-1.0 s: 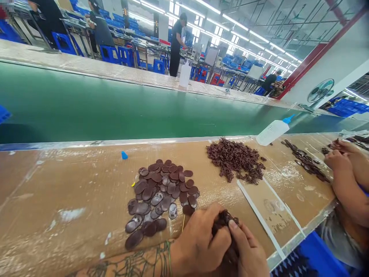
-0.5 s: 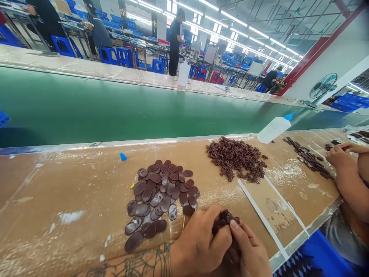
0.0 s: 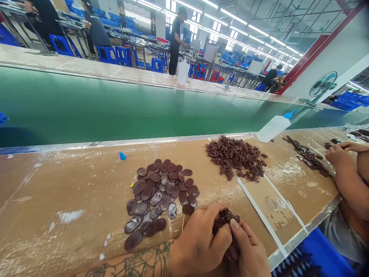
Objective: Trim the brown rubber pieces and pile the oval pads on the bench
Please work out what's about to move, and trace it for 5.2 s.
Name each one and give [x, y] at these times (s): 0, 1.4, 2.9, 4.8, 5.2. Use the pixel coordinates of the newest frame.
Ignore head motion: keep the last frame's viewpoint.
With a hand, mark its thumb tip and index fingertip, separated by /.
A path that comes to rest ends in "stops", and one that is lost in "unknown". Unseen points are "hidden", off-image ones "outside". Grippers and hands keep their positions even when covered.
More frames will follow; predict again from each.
brown rubber piece with oval pad: [225, 220] [227, 220] [253, 242] hidden hidden
left hand: [227, 229]/[231, 227] [228, 229]/[230, 225] [231, 249]/[228, 210] [228, 228]/[227, 219] [229, 232]/[236, 231]
right hand: [231, 221]/[227, 222] [232, 220]/[230, 235] [257, 234]/[259, 255] outside unknown

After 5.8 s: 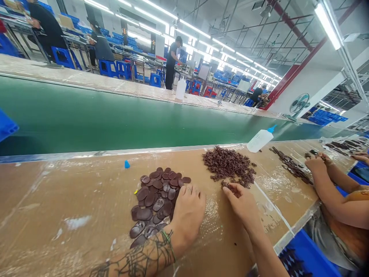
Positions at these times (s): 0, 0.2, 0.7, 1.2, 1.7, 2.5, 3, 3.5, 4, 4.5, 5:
small knobbly brown rubber piece: [225, 185] [234, 196] [228, 226] [232, 229] [288, 215] [289, 207] [278, 208] [273, 206] stops
brown oval pad: hidden hidden hidden [216, 224] [219, 232] hidden hidden hidden hidden hidden hidden
left hand: [196, 198]/[201, 199] [201, 203]/[208, 200] [223, 215]/[228, 220] [228, 220]/[226, 231] [224, 232]/[226, 238] [224, 235]/[227, 241] [224, 235]/[228, 241] stops
right hand: [226, 188]/[225, 188] [230, 198]/[229, 197] [227, 227]/[223, 224] [238, 230]/[230, 228] [294, 213]/[289, 220] [289, 205]/[288, 206] [279, 206]/[277, 209] [274, 204]/[274, 207] stops

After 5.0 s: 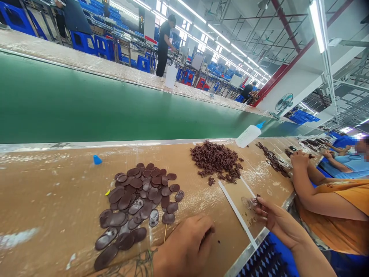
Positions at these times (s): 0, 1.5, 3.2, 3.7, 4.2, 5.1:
small knobbly brown rubber piece: [257, 200] [258, 200] hidden hidden hidden [208, 218]
brown oval pad: hidden hidden [203, 225] [210, 216] [204, 214] [204, 219]
left hand: [211, 236]/[213, 243] [209, 235]/[213, 241] [211, 223]/[218, 229] [209, 228]/[212, 208] [210, 221]/[210, 216] [208, 218]/[208, 218]

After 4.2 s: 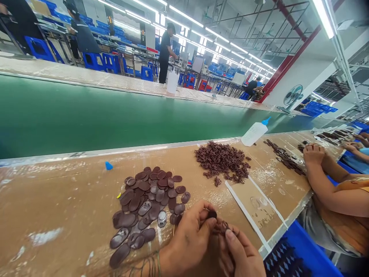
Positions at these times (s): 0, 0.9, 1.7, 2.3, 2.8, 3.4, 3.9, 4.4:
brown oval pad: [211, 215] [211, 219] [207, 224] stops
left hand: [217, 221]/[217, 217] [215, 219]/[215, 219] [212, 225]/[219, 225] [212, 231]/[217, 227] stops

